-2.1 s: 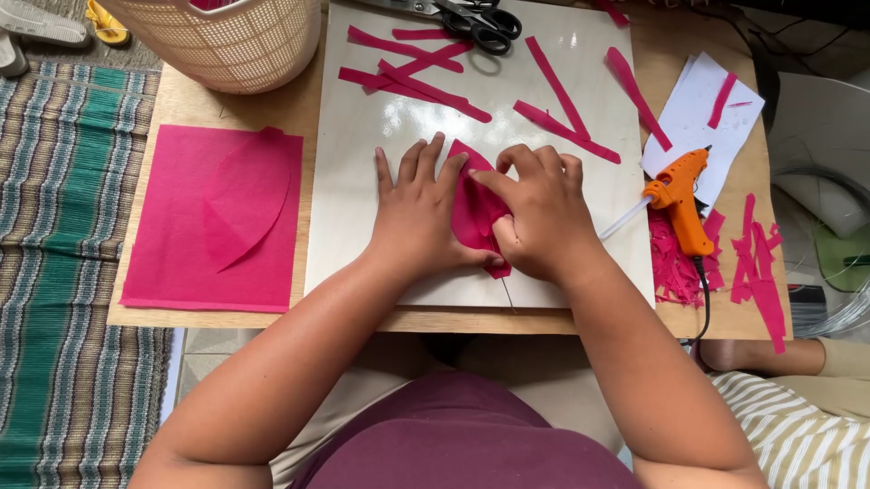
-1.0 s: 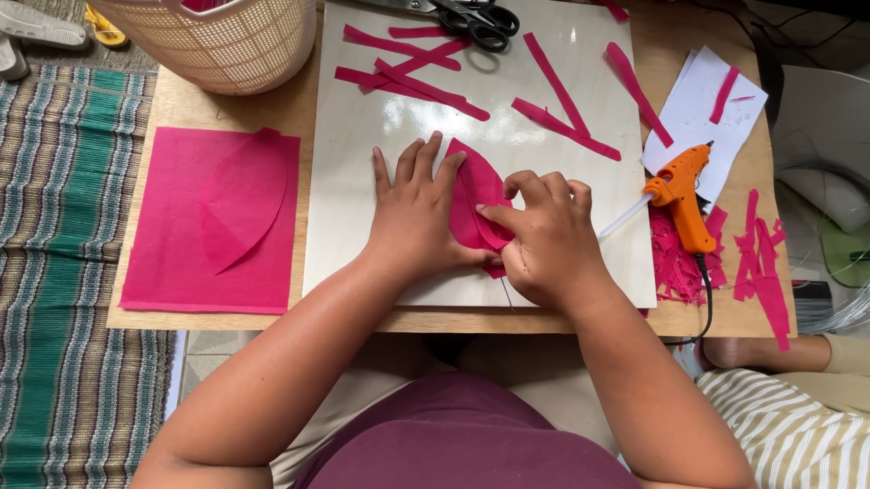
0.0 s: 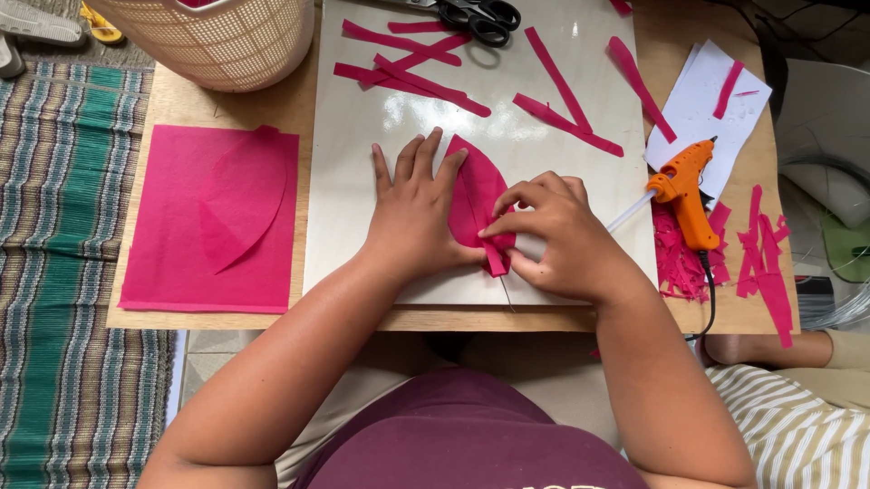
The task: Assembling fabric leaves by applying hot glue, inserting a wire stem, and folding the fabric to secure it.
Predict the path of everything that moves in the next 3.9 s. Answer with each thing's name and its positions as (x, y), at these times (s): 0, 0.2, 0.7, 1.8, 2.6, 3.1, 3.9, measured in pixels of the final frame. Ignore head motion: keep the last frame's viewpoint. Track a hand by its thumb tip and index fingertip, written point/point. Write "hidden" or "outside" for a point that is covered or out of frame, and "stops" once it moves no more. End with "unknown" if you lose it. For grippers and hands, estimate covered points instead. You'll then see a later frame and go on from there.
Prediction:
left hand: (486, 261)/(460, 154) (485, 261)/(461, 153) (489, 268)/(466, 154) (484, 205)/(464, 158) (484, 223)/(464, 153) (486, 226)/(460, 124) (487, 227)/(458, 130)
right hand: (505, 253)/(494, 241) (504, 254)/(494, 247) (499, 255)/(498, 250) (500, 260)/(500, 260) (530, 241)/(487, 210) (529, 237)/(483, 204) (516, 211)/(480, 168)

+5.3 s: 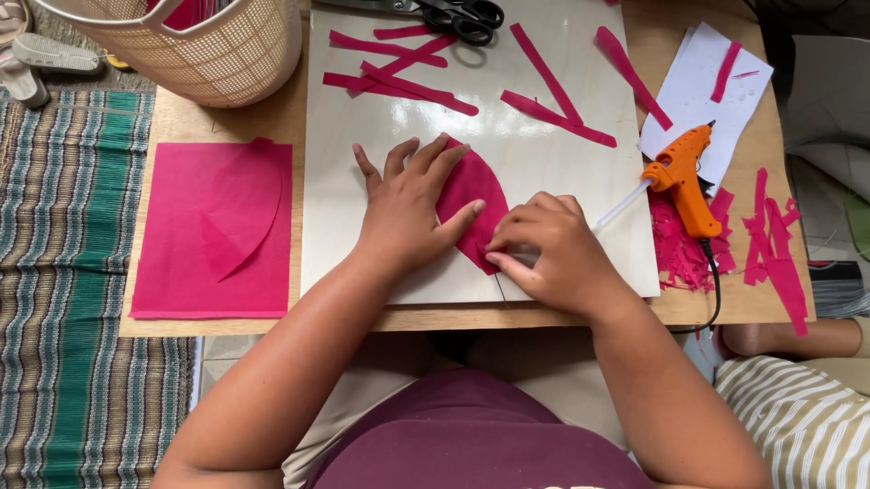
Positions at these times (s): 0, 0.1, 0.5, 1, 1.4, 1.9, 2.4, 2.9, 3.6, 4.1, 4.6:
orange hot glue gun: (681, 173) (681, 173) (681, 173) (681, 173) (681, 173) (681, 173) (681, 173) (678, 165) (679, 168) (708, 146) (561, 223)
left hand: (480, 204)/(465, 149) (475, 197)/(462, 156) (464, 223)/(451, 157) (465, 224)/(467, 196) (468, 225)/(473, 206) (486, 257)/(477, 209) (492, 262)/(474, 191) (495, 280)/(476, 184) (493, 283)/(472, 185) stops
right hand: (489, 260)/(492, 252) (491, 243)/(492, 235) (478, 169)/(476, 162) (468, 158)/(470, 150) (493, 176)/(492, 155) (499, 268)/(501, 238) (499, 254)/(502, 223) (678, 193)/(679, 153) (676, 204)/(706, 178) (683, 185)/(720, 156) (575, 243)/(583, 274)

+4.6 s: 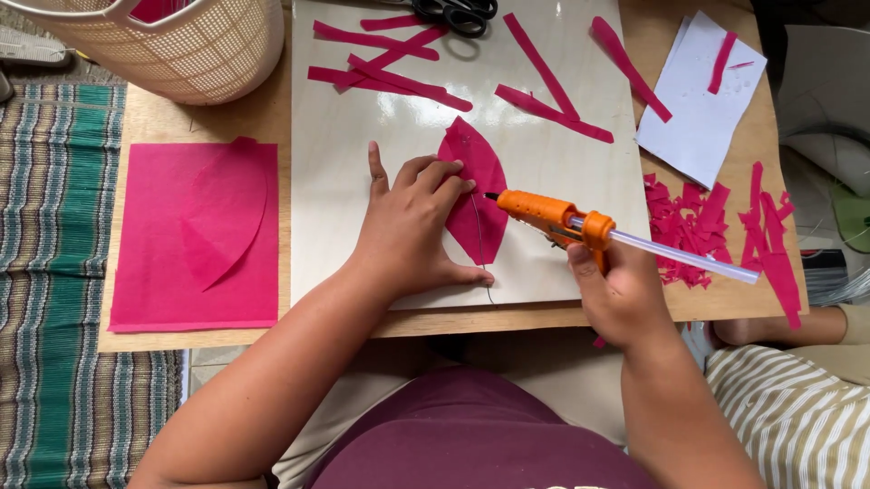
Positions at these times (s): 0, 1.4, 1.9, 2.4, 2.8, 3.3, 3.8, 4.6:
orange hot glue gun: (560, 221) (537, 223) (539, 222) (540, 227) (544, 228) (539, 235) (546, 237) (545, 249)
right hand: (576, 244)/(583, 274) (546, 247)/(548, 234) (549, 244)/(551, 224) (549, 252)/(552, 231) (552, 253)/(556, 232) (549, 256)/(558, 262) (558, 260)/(566, 270) (555, 271)/(562, 274)

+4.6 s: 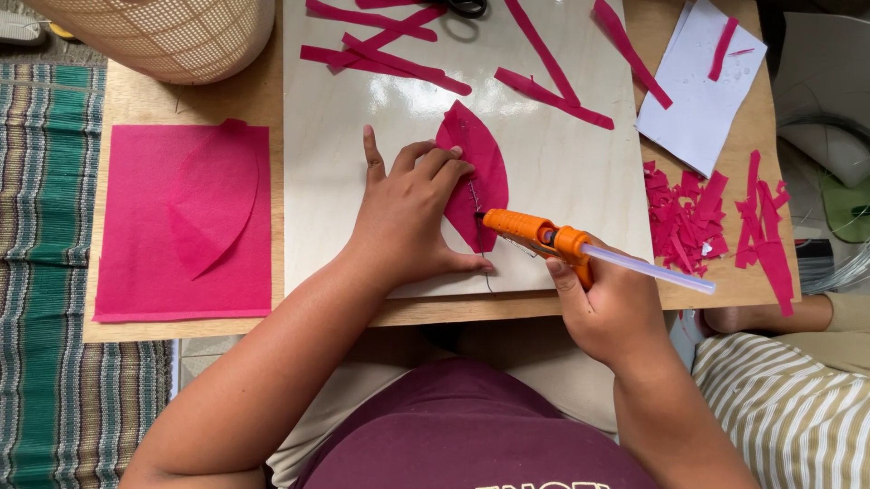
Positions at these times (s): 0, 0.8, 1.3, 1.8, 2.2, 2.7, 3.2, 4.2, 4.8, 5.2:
orange hot glue gun: (545, 236) (552, 240) (550, 238) (547, 243) (554, 242) (548, 250) (553, 255) (551, 264) (553, 271) (584, 267)
right hand: (555, 259)/(561, 262) (561, 263)/(564, 262) (559, 259)/(560, 255) (556, 267)/(563, 272) (565, 265)/(571, 267) (557, 274)/(567, 284) (565, 277)/(571, 284) (563, 285)/(569, 287) (559, 291)/(581, 302) (606, 285)/(601, 245)

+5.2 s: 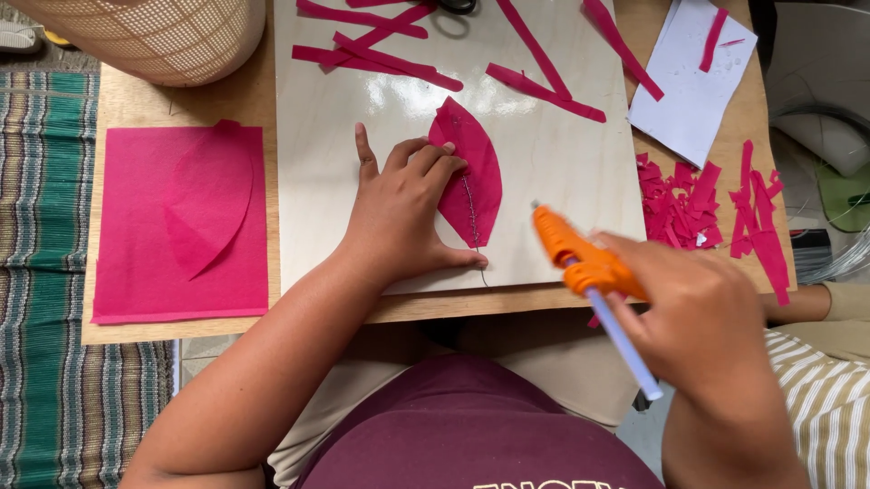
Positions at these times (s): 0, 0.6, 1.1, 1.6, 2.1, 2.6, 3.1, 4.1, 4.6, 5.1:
orange hot glue gun: (578, 258) (714, 128) (667, 138) stops
left hand: (486, 271)/(462, 162) (486, 270)/(462, 163) (484, 269)/(462, 164) (483, 268)/(463, 152) (484, 270)/(444, 125) (486, 270)/(438, 120) (486, 271)/(458, 170) (486, 265)/(457, 180) stops
right hand: (599, 275)/(594, 235) (716, 165)/(759, 121) (665, 172)/(706, 133) (566, 152)/(571, 126) (447, 150)/(471, 156) (468, 152)/(470, 153) (481, 190)/(475, 176) (486, 235)/(479, 237) stops

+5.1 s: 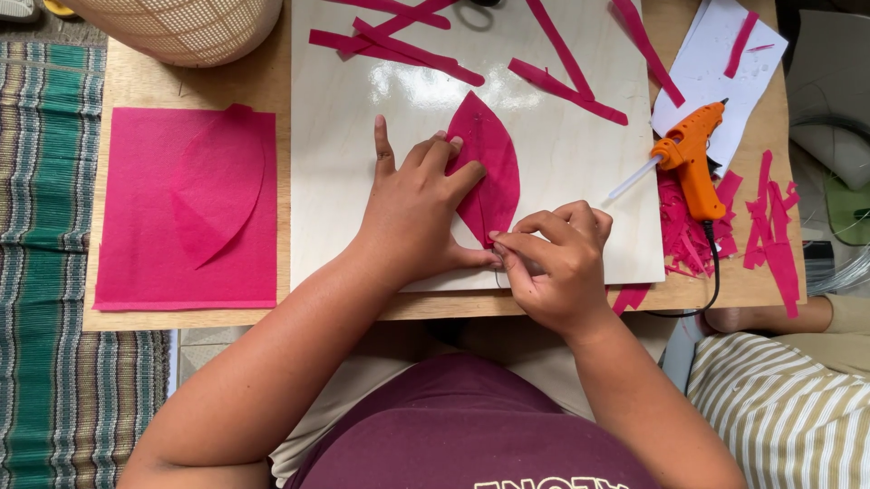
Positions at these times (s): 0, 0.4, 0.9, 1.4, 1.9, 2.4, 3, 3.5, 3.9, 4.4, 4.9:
right hand: (507, 240)/(495, 244) (501, 242)/(495, 246) (521, 267)/(493, 246) (545, 230)/(517, 191) (586, 160)/(589, 161) (500, 237)/(485, 209) (516, 273)/(488, 249) (541, 250)/(504, 202) (531, 231)/(490, 204) (530, 260)/(499, 225) (566, 235)/(520, 184)

